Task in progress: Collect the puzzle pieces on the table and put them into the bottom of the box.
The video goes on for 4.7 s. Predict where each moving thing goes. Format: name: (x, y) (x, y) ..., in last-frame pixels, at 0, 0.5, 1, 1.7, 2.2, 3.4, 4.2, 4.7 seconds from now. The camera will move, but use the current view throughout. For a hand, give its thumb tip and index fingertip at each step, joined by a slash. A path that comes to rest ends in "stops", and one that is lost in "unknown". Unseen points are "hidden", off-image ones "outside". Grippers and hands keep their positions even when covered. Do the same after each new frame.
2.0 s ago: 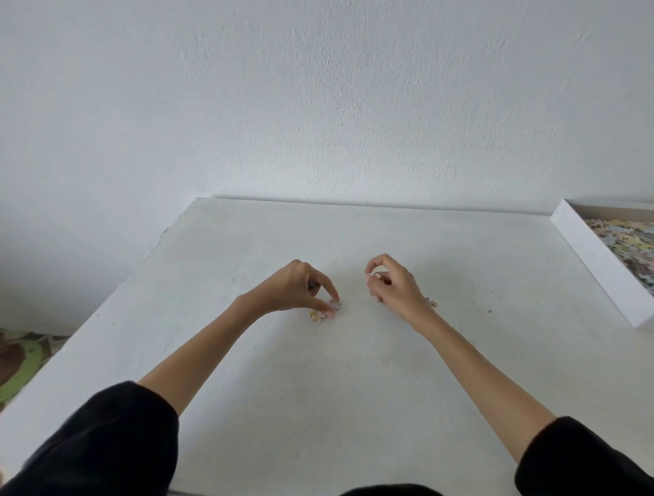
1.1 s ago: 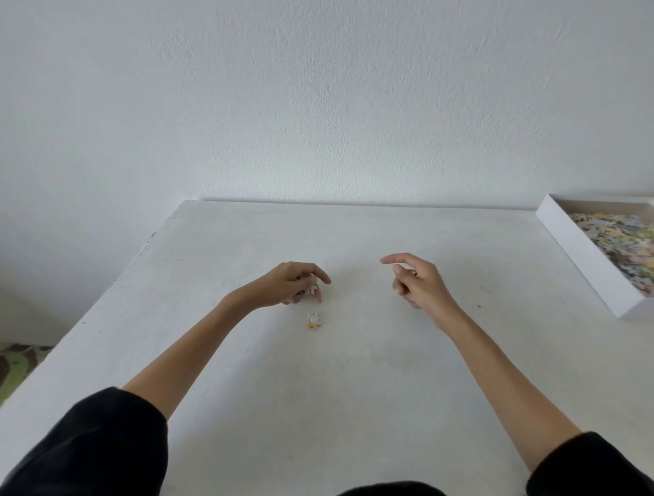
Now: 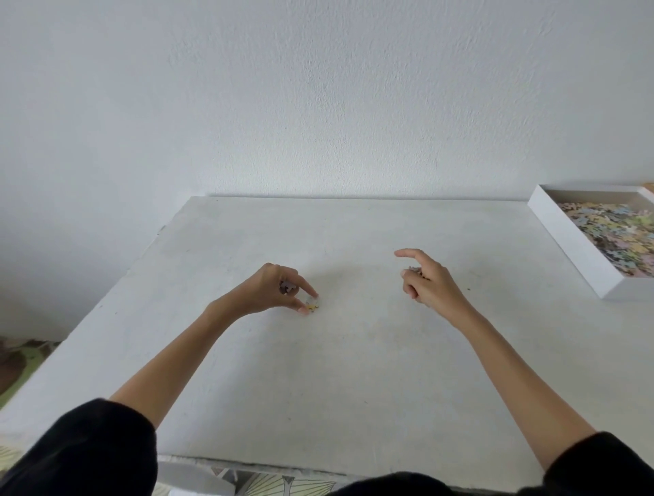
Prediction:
handful of puzzle pieces: (288, 288) (305, 274) (420, 261) (612, 251) (634, 240) hidden hidden hidden
handful of puzzle pieces: (415, 272) (412, 280) (494, 265) outside outside hidden hidden hidden
white puzzle box bottom: (605, 238) (605, 238) (605, 238) (605, 238) (605, 238) (595, 249) (511, 252) (418, 310)
left hand: (311, 313)/(317, 297) (314, 274)/(320, 281) (444, 272)/(432, 272) (635, 261)/(626, 261) outside/(652, 248) (582, 239)/(560, 221) (488, 232)/(478, 217) (386, 292)/(381, 273)
right hand: (406, 271)/(393, 257) (405, 274)/(397, 282) (464, 276)/(478, 274) (634, 251)/(652, 246) outside (641, 237)/(627, 227) (544, 246)/(536, 224) (447, 300)/(443, 272)

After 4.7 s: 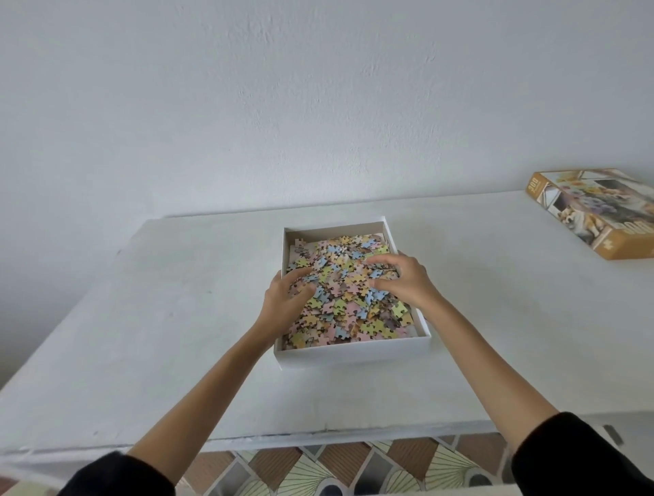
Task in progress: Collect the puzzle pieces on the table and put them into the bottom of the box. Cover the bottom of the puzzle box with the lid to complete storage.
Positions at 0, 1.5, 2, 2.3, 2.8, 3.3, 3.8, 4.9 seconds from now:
left hand: (316, 281)/(313, 266) (320, 267)/(320, 251) (335, 290)/(326, 264) (323, 317)/(323, 301) (328, 310)/(329, 294) (370, 266)/(369, 250) (505, 218)/(501, 205) (600, 206)/(577, 192)
right hand: (368, 281)/(364, 259) (350, 269)/(344, 248) (350, 282)/(347, 264) (362, 319)/(347, 289) (359, 322)/(350, 300) (413, 263)/(410, 244) (555, 222)/(550, 207) (640, 205)/(646, 195)

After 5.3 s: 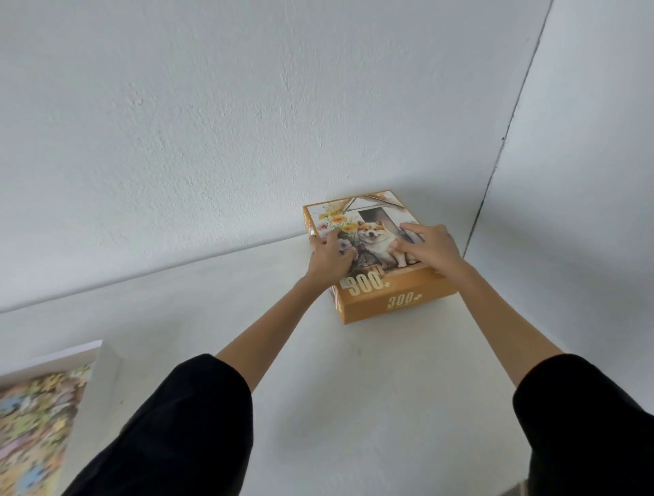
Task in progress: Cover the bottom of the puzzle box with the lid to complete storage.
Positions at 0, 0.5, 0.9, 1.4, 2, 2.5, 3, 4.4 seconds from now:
orange puzzle box lid with dog picture: (374, 251) (220, 281) (39, 369) outside outside outside outside outside
left hand: (353, 246)/(336, 228) (182, 269)/(166, 242) outside outside outside outside outside outside
right hand: (390, 241)/(400, 225) (231, 272)/(255, 244) (28, 369)/(87, 312) outside outside outside outside/(4, 451) outside/(17, 386)

